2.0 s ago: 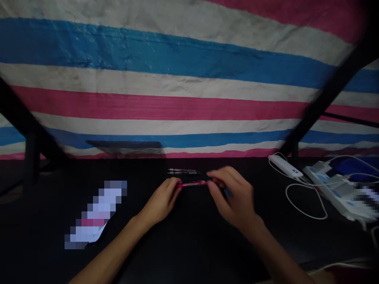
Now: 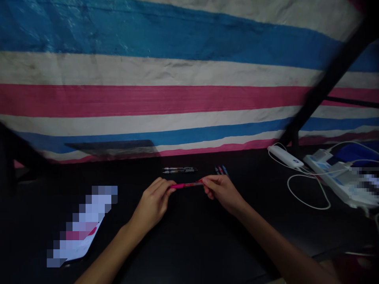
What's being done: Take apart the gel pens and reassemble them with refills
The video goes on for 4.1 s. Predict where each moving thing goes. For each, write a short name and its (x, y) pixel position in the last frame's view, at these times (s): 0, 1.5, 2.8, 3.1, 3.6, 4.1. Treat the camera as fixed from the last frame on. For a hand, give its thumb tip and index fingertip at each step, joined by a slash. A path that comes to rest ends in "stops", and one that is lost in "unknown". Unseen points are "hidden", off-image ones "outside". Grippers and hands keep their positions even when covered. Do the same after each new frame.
pink gel pen: (187, 185) (187, 179) (188, 180) (188, 181) (187, 180) (188, 175)
left hand: (173, 191)/(178, 187) (171, 186)/(170, 183) (170, 182)/(171, 190) (169, 182)/(169, 193) (169, 183)/(169, 189) (167, 182)/(168, 184)
right hand: (203, 180)/(200, 186) (205, 178)/(202, 179) (204, 182)/(204, 177) (206, 183)/(206, 177) (204, 182)/(203, 176) (209, 176)/(209, 169)

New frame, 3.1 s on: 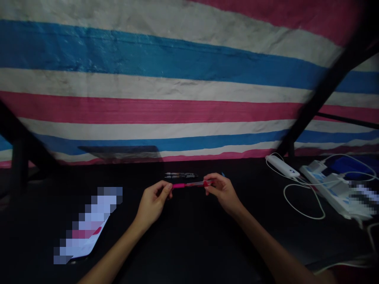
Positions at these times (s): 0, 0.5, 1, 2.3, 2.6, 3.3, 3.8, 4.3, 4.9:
left hand: (172, 185)/(171, 196) (171, 186)/(172, 192) (170, 185)/(171, 187) (173, 188)/(174, 184) (174, 190)/(175, 185) (174, 189)/(174, 185) (174, 189)/(174, 185) (174, 189)/(175, 186) (174, 184)/(177, 192)
right hand: (206, 187)/(206, 182) (204, 186)/(204, 181) (209, 181)/(209, 175) (207, 183)/(207, 176) (206, 181)/(206, 192) (202, 186)/(203, 186) (205, 182)/(203, 194) (203, 183)/(204, 198) (202, 189)/(200, 184)

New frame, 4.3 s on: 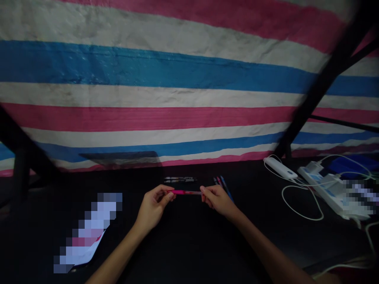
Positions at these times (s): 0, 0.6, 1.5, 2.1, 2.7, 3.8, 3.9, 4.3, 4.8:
pink gel pen: (188, 192) (189, 191) (192, 191) (195, 192) (221, 193) (223, 197) (224, 196) (235, 187) (237, 187)
left hand: (174, 194)/(174, 191) (174, 189)/(176, 197) (175, 200)/(178, 203) (179, 205)/(181, 207) (180, 202)/(182, 210) (174, 197)/(177, 203) (174, 197)/(177, 203) (174, 197)/(177, 194) (176, 194)/(178, 183)
right hand: (202, 187)/(204, 202) (201, 193)/(199, 188) (203, 187)/(202, 196) (205, 184)/(203, 193) (230, 171)/(227, 188) (230, 173)/(231, 189) (232, 173)/(233, 187) (245, 167)/(240, 175) (232, 179)/(231, 176)

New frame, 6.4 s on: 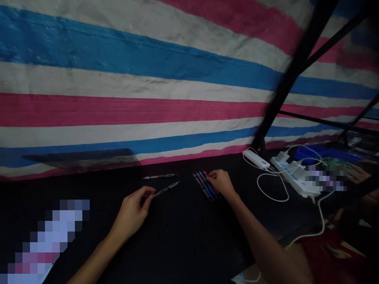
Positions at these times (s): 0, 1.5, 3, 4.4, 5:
pink gel pen: (212, 185) (206, 179) stops
grey-grip gel pen: (163, 190) (149, 199) (161, 205) (167, 188) (169, 190)
left hand: (155, 196)/(156, 192) (167, 201)/(167, 197) (159, 200)/(152, 207) (152, 194)/(151, 192) (154, 194)/(153, 193)
right hand: (208, 178)/(208, 177) (172, 203)/(172, 203) (175, 200)/(175, 211) (183, 187)/(183, 189) (184, 184)/(183, 190)

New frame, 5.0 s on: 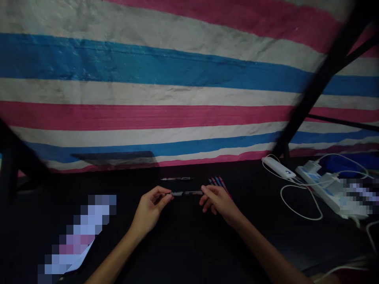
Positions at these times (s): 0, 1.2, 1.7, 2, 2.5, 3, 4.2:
grey-grip gel pen: (187, 193) (188, 189) (187, 185) (187, 187) (187, 191) stops
left hand: (172, 196)/(171, 194) (169, 192)/(168, 190) (166, 191)/(165, 187) (168, 193)/(167, 188) (172, 196)/(171, 191) stops
right hand: (201, 189)/(200, 194) (205, 190)/(204, 184) (212, 184)/(211, 179) (209, 187)/(207, 181) (201, 192)/(201, 188) (203, 188)/(200, 193) (199, 197)/(199, 196)

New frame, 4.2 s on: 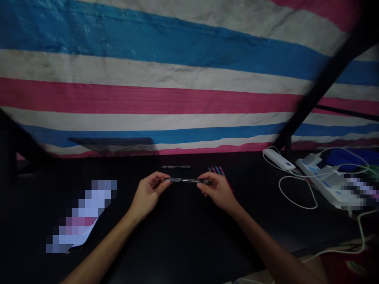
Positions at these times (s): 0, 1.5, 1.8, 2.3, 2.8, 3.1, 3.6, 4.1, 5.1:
grey-grip gel pen: (187, 181) (194, 181) (196, 182) (193, 181) (193, 182) (194, 182) (195, 180) (193, 174) (210, 171)
left hand: (171, 182)/(170, 179) (182, 191)/(178, 205) (181, 195)/(180, 203) (178, 186)/(181, 202) (180, 190)/(177, 202) (183, 191)/(182, 202) (190, 196)/(189, 197) (176, 186)/(176, 187) (172, 186)/(175, 184)
right hand: (198, 184)/(199, 183) (208, 171)/(205, 173) (207, 171)/(207, 179) (205, 173)/(202, 175) (203, 176)/(201, 178) (205, 174)/(202, 175) (213, 159)/(201, 177) (210, 145)/(202, 166) (215, 146)/(212, 159)

